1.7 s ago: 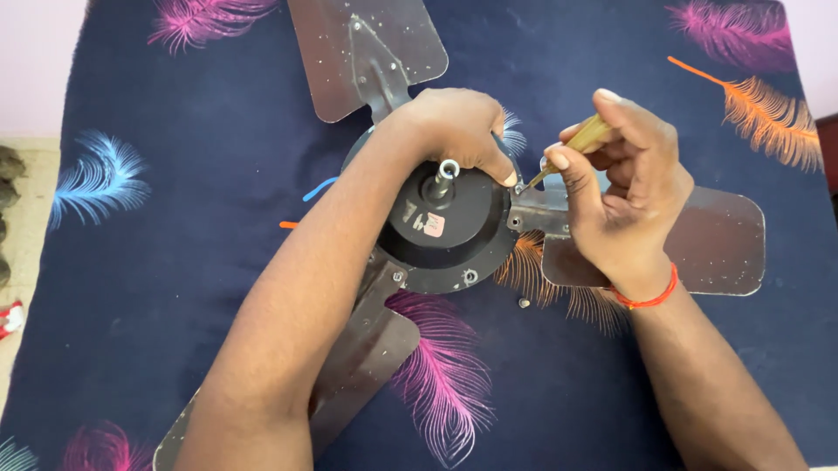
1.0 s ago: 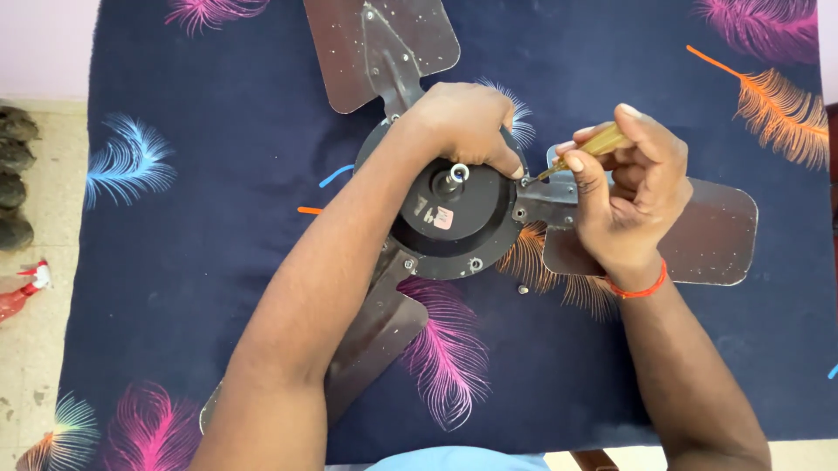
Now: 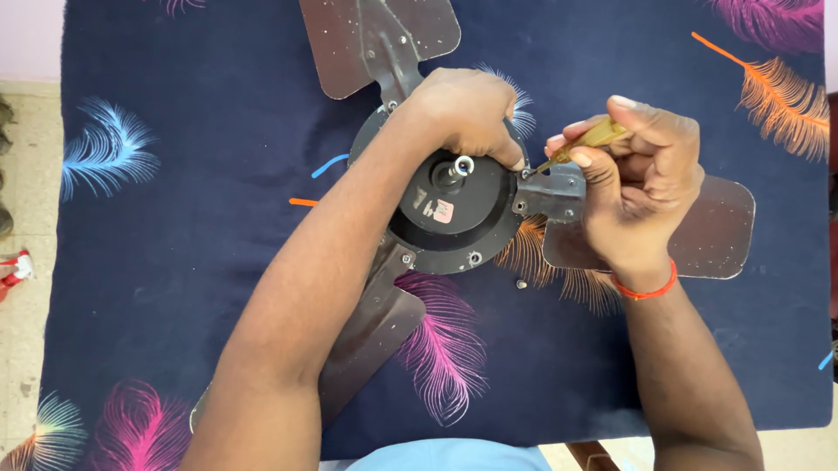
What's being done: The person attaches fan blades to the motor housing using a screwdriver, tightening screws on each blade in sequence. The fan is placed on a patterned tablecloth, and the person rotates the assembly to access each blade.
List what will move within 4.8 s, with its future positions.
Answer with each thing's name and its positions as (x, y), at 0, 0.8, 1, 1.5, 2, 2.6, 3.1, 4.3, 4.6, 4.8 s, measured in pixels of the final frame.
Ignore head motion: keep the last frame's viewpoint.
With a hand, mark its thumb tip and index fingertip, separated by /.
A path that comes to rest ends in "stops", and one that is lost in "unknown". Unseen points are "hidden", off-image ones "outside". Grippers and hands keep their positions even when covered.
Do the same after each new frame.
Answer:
yellow-handled screwdriver: (589, 139) (599, 135) (637, 102) (566, 191) (567, 191) (570, 190) (621, 138) (591, 147) (589, 130) (592, 136)
left hand: (513, 172)/(487, 127) (513, 172)/(495, 120) (513, 168)/(497, 112) (509, 167)/(498, 116) (510, 169)/(497, 116) (512, 169)/(499, 117) (510, 171)/(487, 129) stops
right hand: (578, 143)/(620, 116) (576, 139)/(622, 107) (622, 127)/(673, 66) (527, 226)/(535, 159) (532, 226)/(536, 161) (533, 228)/(536, 160) (612, 142)/(631, 104) (570, 144)/(629, 117) (581, 147)/(632, 110) (569, 147)/(632, 113)

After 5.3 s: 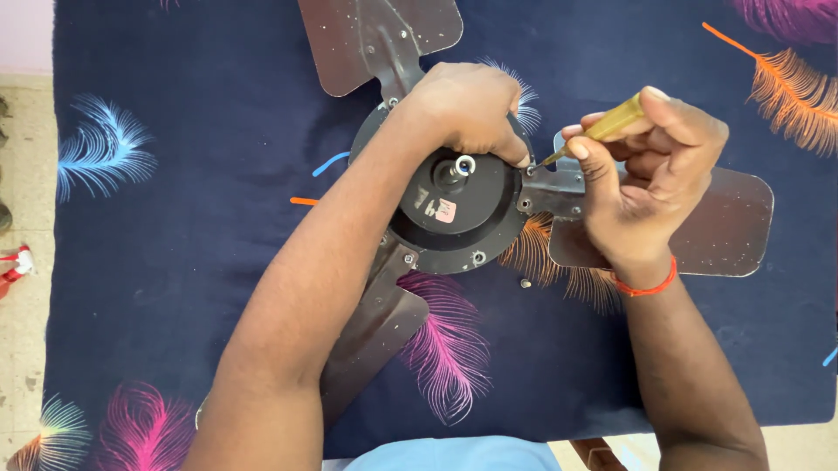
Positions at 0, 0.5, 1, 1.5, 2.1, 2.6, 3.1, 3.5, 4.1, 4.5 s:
left hand: (518, 167)/(497, 117) (519, 166)/(499, 116) (517, 166)/(490, 130) (516, 164)/(489, 126) (517, 167)/(487, 132) (519, 164)/(487, 131) (518, 160)/(487, 130) (518, 160)/(487, 131) (517, 163)/(490, 128) (517, 161)/(499, 104)
right hand: (574, 137)/(647, 107) (566, 132)/(627, 79) (574, 129)/(637, 90) (569, 140)/(646, 93) (578, 147)/(656, 101) (562, 149)/(638, 108) (565, 144)/(635, 112) (567, 142)/(636, 107) (563, 139)/(630, 102) (567, 137)/(633, 92)

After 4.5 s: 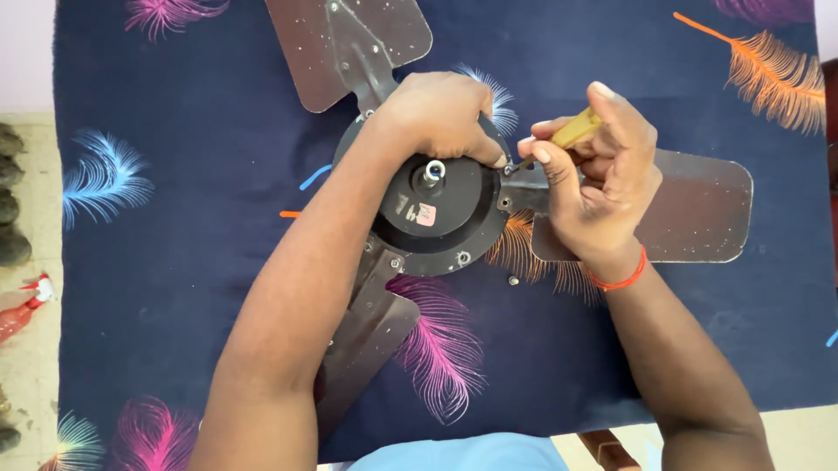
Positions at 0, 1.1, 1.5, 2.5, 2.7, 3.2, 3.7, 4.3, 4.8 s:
yellow-handled screwdriver: (567, 135) (568, 207) (500, 301) (460, 279) (455, 268) (395, 284) (537, 175) (524, 186) (528, 185)
three-blade ceiling fan: (424, 194) (423, 175) (422, 170) (418, 169) (425, 155) (426, 137) (422, 134) stops
small metal screw: (513, 280) (513, 280) hidden hidden hidden hidden hidden (496, 176) (496, 177)
left hand: (496, 165)/(477, 108) (462, 218)/(434, 115) (462, 216)/(432, 113) (453, 211)/(437, 105) (454, 201)/(444, 96) (451, 193)/(447, 85) (469, 177)/(433, 69) (481, 171)/(410, 73) (482, 174)/(411, 76)
right hand: (538, 142)/(598, 96) (534, 224)/(538, 197) (520, 298)/(508, 279) (460, 257)/(453, 240) (454, 251)/(450, 232) (405, 273)/(398, 232) (523, 172)/(510, 148) (531, 189)/(500, 163) (532, 187)/(502, 161)

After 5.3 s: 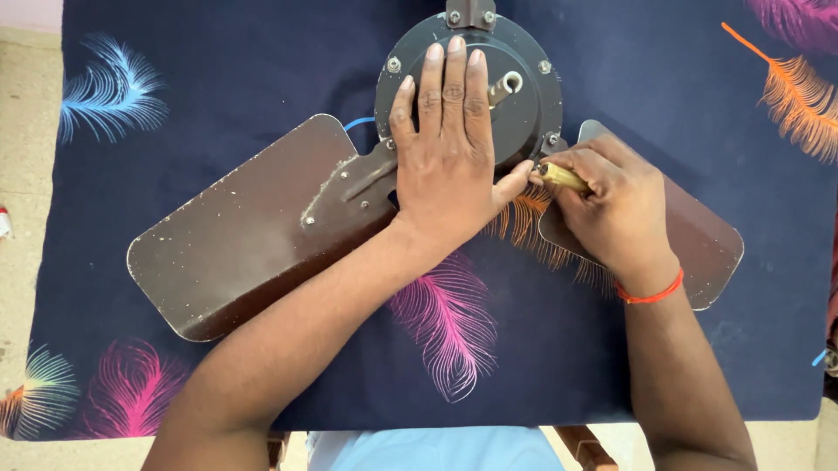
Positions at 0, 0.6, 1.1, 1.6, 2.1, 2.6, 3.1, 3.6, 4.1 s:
yellow-handled screwdriver: (566, 178) (563, 183) (569, 182) (566, 180) (569, 183) (670, 131) (634, 164) (625, 165) (607, 170)
right hand: (542, 173)/(550, 159) (561, 180)/(550, 157) (564, 176)/(552, 155) (561, 176)/(550, 151) (565, 179)/(551, 154) (645, 148)/(642, 119) (617, 165)/(699, 155) (602, 163)/(679, 155) (593, 174)/(661, 159)

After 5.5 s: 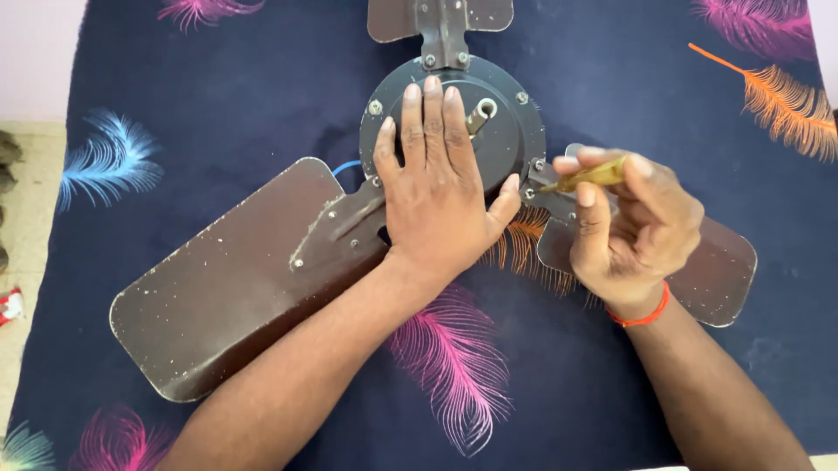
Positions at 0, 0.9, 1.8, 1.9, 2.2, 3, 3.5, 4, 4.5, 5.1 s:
left hand: (512, 177)/(445, 90) (513, 186)/(450, 109) stops

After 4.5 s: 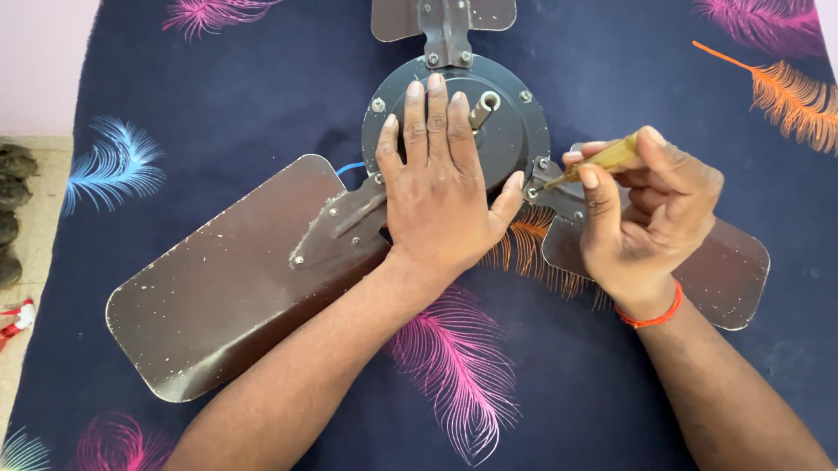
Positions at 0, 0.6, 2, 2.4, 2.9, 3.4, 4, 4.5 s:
right hand: (590, 166)/(651, 133) (586, 171)/(646, 144) (587, 169)/(641, 133) (590, 166)/(647, 133) (586, 163)/(649, 120) (573, 168)/(621, 126) (578, 160)/(639, 123) (586, 163)/(646, 127)

